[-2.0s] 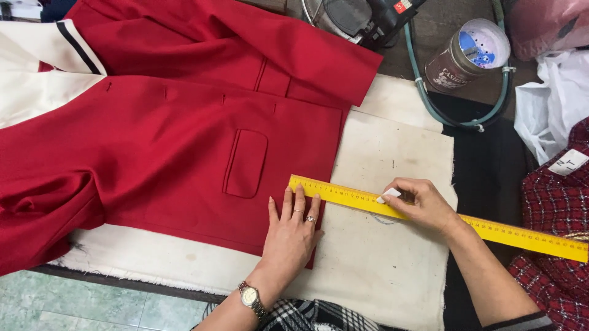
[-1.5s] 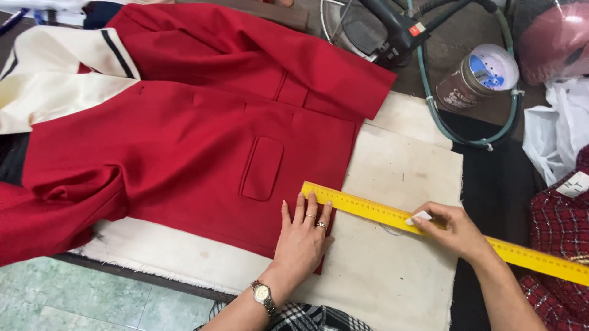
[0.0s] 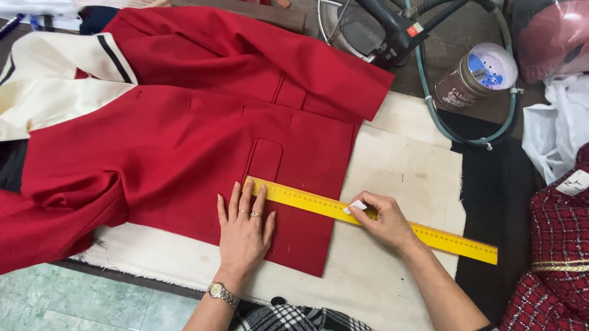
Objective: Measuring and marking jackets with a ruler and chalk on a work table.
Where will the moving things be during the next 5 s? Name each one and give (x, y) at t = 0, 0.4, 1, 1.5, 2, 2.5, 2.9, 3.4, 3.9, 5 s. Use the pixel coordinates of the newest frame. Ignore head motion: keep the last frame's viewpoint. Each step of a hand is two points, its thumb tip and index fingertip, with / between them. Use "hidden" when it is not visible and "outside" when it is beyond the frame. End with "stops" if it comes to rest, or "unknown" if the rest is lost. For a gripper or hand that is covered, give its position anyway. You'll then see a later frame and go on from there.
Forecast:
yellow ruler: (371, 219) (406, 221) (404, 216) (396, 223) (391, 217) (388, 223) (397, 228) (401, 265) (419, 282) (415, 280)
white tailor's chalk: (355, 207) (401, 198) (410, 197) (404, 211) (401, 211) (394, 212) (399, 212) (396, 252) (404, 267) (406, 260)
red jacket with cream collar: (181, 123) (181, 123) (181, 123) (182, 129) (194, 126) (187, 120) (178, 123) stops
left hand: (273, 214)/(265, 186) (266, 208)/(257, 186) (275, 208)/(261, 178) (102, 151)/(89, 132) (74, 125)/(77, 121) (58, 98)/(54, 89) (212, 170)/(205, 137) (261, 264)/(276, 243) (282, 277)/(297, 253) (287, 281)/(307, 257)
right hand: (352, 209)/(350, 209) (399, 197)/(397, 199) (405, 195)/(401, 198) (401, 210)/(399, 211) (398, 208)/(397, 210) (390, 211)/(388, 212) (394, 213)/(392, 213) (391, 258)/(386, 252) (400, 274)/(398, 266) (401, 263)/(401, 263)

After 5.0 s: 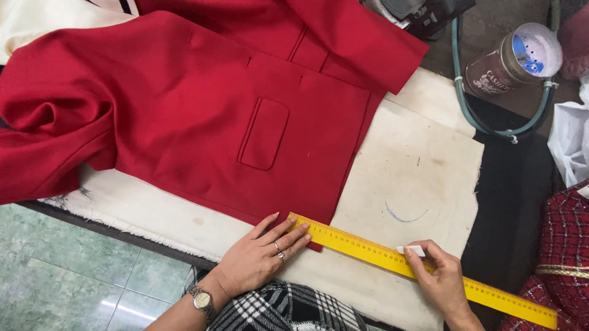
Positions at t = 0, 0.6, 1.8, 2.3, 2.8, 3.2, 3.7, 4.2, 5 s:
white tailor's chalk: (411, 250) (410, 251) (411, 252) (410, 252) (321, 216) (282, 218) hidden hidden (405, 236)
left hand: (285, 257)/(309, 235) (287, 257)/(310, 236) (300, 256)/(313, 234) (306, 263)/(310, 242) (310, 266)/(313, 244) (311, 265)/(312, 253) (310, 265)/(313, 252) (312, 265)/(315, 249) (309, 262)/(311, 237)
right hand: (406, 253)/(405, 252) (406, 253)/(404, 254) (405, 255)/(403, 253) (406, 254)/(404, 250) (324, 217)/(312, 217) (293, 220)/(292, 218) (293, 232)/(293, 228) (296, 220)/(295, 220) (402, 240)/(403, 236)

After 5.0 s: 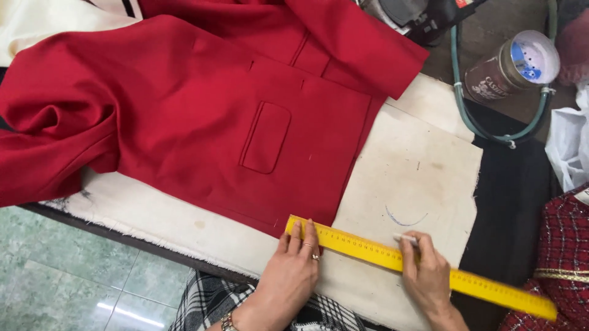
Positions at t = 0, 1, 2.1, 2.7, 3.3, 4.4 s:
yellow ruler: (420, 267) (427, 240) (425, 241) (414, 242) (415, 241) (373, 184)
white tailor's chalk: (406, 239) (402, 215) (386, 183) (288, 196) hidden (387, 163)
left hand: (311, 265)/(312, 240) (302, 250)/(325, 211) (307, 249)/(324, 212) (318, 247)/(324, 213) (317, 243)/(322, 213) (104, 180)/(108, 184)
right hand: (403, 243)/(404, 239) (400, 221)/(400, 214) (384, 187)/(384, 182) (303, 194)/(306, 191) (331, 164)/(330, 171) (382, 167)/(385, 166)

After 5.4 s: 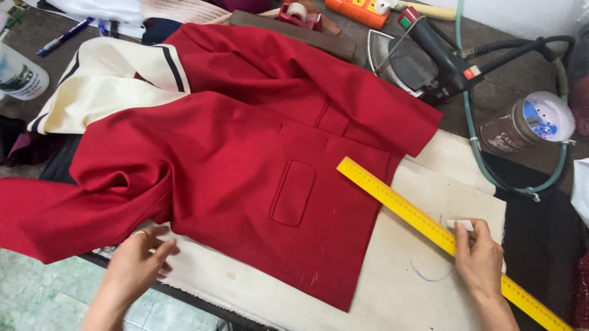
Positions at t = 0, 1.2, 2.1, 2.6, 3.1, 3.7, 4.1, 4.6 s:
yellow ruler: (456, 246) (425, 234) (392, 270) (383, 280) (370, 268) stops
white tailor's chalk: (460, 225) (440, 217) (408, 253) (411, 244) (329, 183) (299, 184) (301, 183) (284, 204)
red jacket with cream collar: (230, 138) (204, 130) (189, 120) (191, 127) stops
left hand: (174, 241)/(172, 231) (108, 109)/(101, 102) (328, 240)/(333, 249) (334, 250)/(348, 257) (326, 240)/(340, 250) stops
right hand: (457, 225)/(460, 230) (433, 218)/(434, 217) (407, 258)/(407, 254) (410, 248)/(410, 244) (325, 186)/(321, 185) (296, 188)/(294, 186) (298, 186)/(295, 186) (285, 207)/(280, 204)

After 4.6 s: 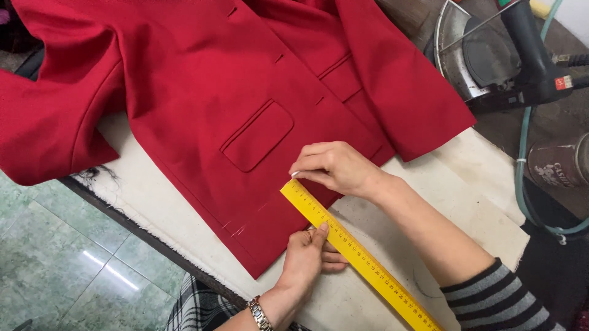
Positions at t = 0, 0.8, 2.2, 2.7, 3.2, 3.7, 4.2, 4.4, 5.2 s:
yellow ruler: (364, 265) (366, 265) (393, 253) (391, 252) (391, 252) (393, 252) (411, 241) (412, 237) (412, 226)
white tailor's chalk: (295, 175) (308, 161) (331, 146) (321, 149) (304, 162) (314, 148) (346, 128) (349, 130) (355, 126)
left hand: (326, 223)/(339, 242) (329, 224)/(344, 242) (346, 209)/(358, 223) (346, 208)/(358, 224) (345, 209)/(355, 224) (346, 209)/(357, 225) (363, 193)/(374, 209) (364, 190)/(376, 206) (363, 187)/(377, 202)
right hand: (296, 178)/(290, 174) (311, 160)/(309, 160) (328, 150)/(328, 147) (319, 154)/(320, 151) (308, 163)/(304, 162) (321, 145)/(333, 150) (347, 127)/(344, 130) (350, 129)/(346, 130) (356, 126)/(350, 126)

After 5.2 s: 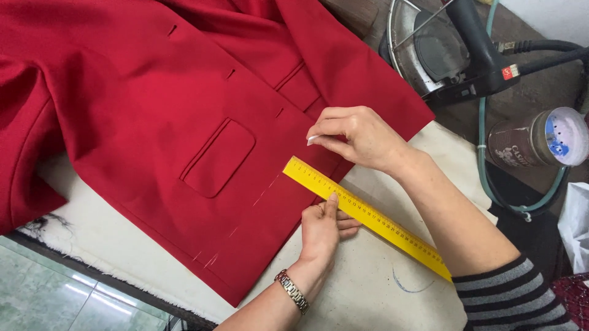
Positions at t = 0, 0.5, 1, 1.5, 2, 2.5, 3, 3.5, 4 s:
yellow ruler: (385, 228) (384, 228) (384, 229) (406, 215) (406, 206) (405, 208) (406, 208) (354, 238) (242, 305)
white tailor's chalk: (313, 139) (292, 153) (296, 139) (322, 115) (321, 117) (307, 129) (314, 121) (431, 213) (273, 219)
left hand: (333, 194)/(348, 207) (333, 193)/(349, 209) (334, 194)/(348, 206) (349, 175)/(360, 185) (348, 173)/(361, 182) (348, 172)/(362, 183) (348, 173)/(362, 182) (251, 221)/(270, 228) (250, 322)/(244, 286)
right hand: (315, 139)/(308, 140) (296, 150)/(292, 153) (301, 136)/(307, 140) (324, 114)/(323, 119) (325, 117)/(321, 122) (312, 125)/(306, 130) (317, 115)/(320, 120) (430, 216)/(429, 214) (276, 225)/(277, 220)

